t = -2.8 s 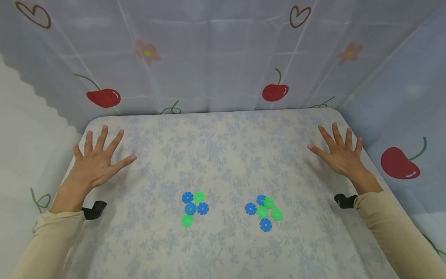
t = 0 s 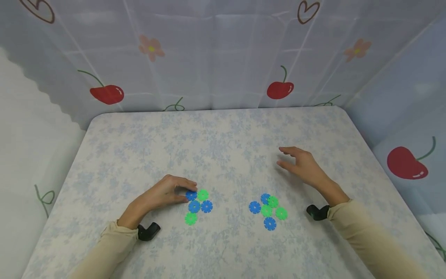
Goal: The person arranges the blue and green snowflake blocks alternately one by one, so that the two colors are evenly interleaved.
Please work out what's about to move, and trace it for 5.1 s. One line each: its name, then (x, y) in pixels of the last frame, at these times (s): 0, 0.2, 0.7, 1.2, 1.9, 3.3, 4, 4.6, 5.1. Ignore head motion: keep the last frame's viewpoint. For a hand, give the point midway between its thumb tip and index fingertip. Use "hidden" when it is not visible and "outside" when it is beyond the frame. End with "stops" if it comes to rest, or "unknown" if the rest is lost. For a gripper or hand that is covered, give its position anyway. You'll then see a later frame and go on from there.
blue snowflake block: (191, 195) (191, 195) (188, 178) (189, 163) (194, 155) stops
green snowflake block: (203, 195) (203, 195) (203, 195) (203, 195) (203, 195) (202, 194) (204, 195) (205, 178) (203, 164)
left hand: (195, 197) (195, 196) (191, 178) (192, 164) (197, 155) stops
right hand: (280, 156) (268, 160) (237, 179) (217, 189) (206, 192) (202, 193) (204, 194) (205, 178) (204, 163)

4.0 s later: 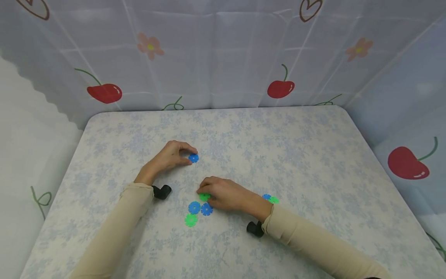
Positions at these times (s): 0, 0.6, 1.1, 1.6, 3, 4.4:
green snowflake block: (204, 197) (205, 180) (204, 164) (204, 160) stops
right hand: (205, 196) (205, 179) (204, 164) (204, 159) (204, 159) (210, 210)

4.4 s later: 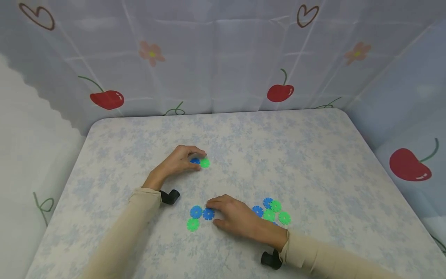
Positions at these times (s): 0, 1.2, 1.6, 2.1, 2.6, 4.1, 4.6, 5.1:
blue snowflake block: (208, 214) (207, 218) (210, 218) (210, 220) (213, 198) (215, 164) stops
right hand: (211, 213) (207, 219) (209, 219) (210, 219) (212, 199) (214, 164) stops

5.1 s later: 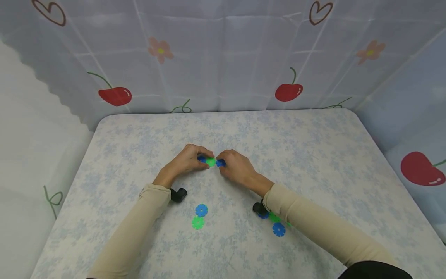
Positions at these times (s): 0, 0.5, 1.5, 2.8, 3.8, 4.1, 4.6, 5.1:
green snowflake block: (198, 222) (198, 222) (198, 224) (201, 218) (231, 172) (233, 168) (232, 165) (231, 165)
left hand: (213, 162) (213, 162) (221, 164) stops
right hand: (220, 163) (221, 168) (195, 225) (200, 219) (229, 173) (231, 168) (230, 165) (229, 164)

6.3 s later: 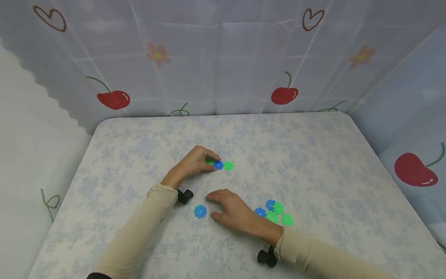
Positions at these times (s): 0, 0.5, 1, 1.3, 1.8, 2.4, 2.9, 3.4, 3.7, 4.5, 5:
blue snowflake block: (201, 212) (201, 212) (200, 213) (201, 212) (216, 203) (233, 181) (239, 167) stops
left hand: (220, 166) (227, 166) (232, 167) stops
right hand: (210, 205) (201, 213) (200, 213) (202, 212) (215, 204) (233, 181) (240, 168) (238, 167) (238, 167) (214, 204) (201, 212)

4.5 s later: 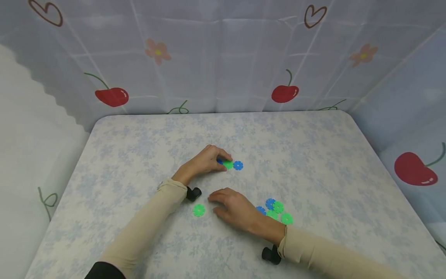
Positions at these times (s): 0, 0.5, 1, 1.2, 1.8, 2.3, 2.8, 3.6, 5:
green snowflake block: (199, 210) (199, 210) (200, 214) (202, 216) (219, 210) (246, 180) (250, 168) stops
left hand: (232, 166) (232, 167) (232, 166) (233, 166) (242, 166) stops
right hand: (213, 203) (201, 211) (199, 217) (202, 219) (220, 212) (245, 181) (249, 170) (248, 167) (262, 211)

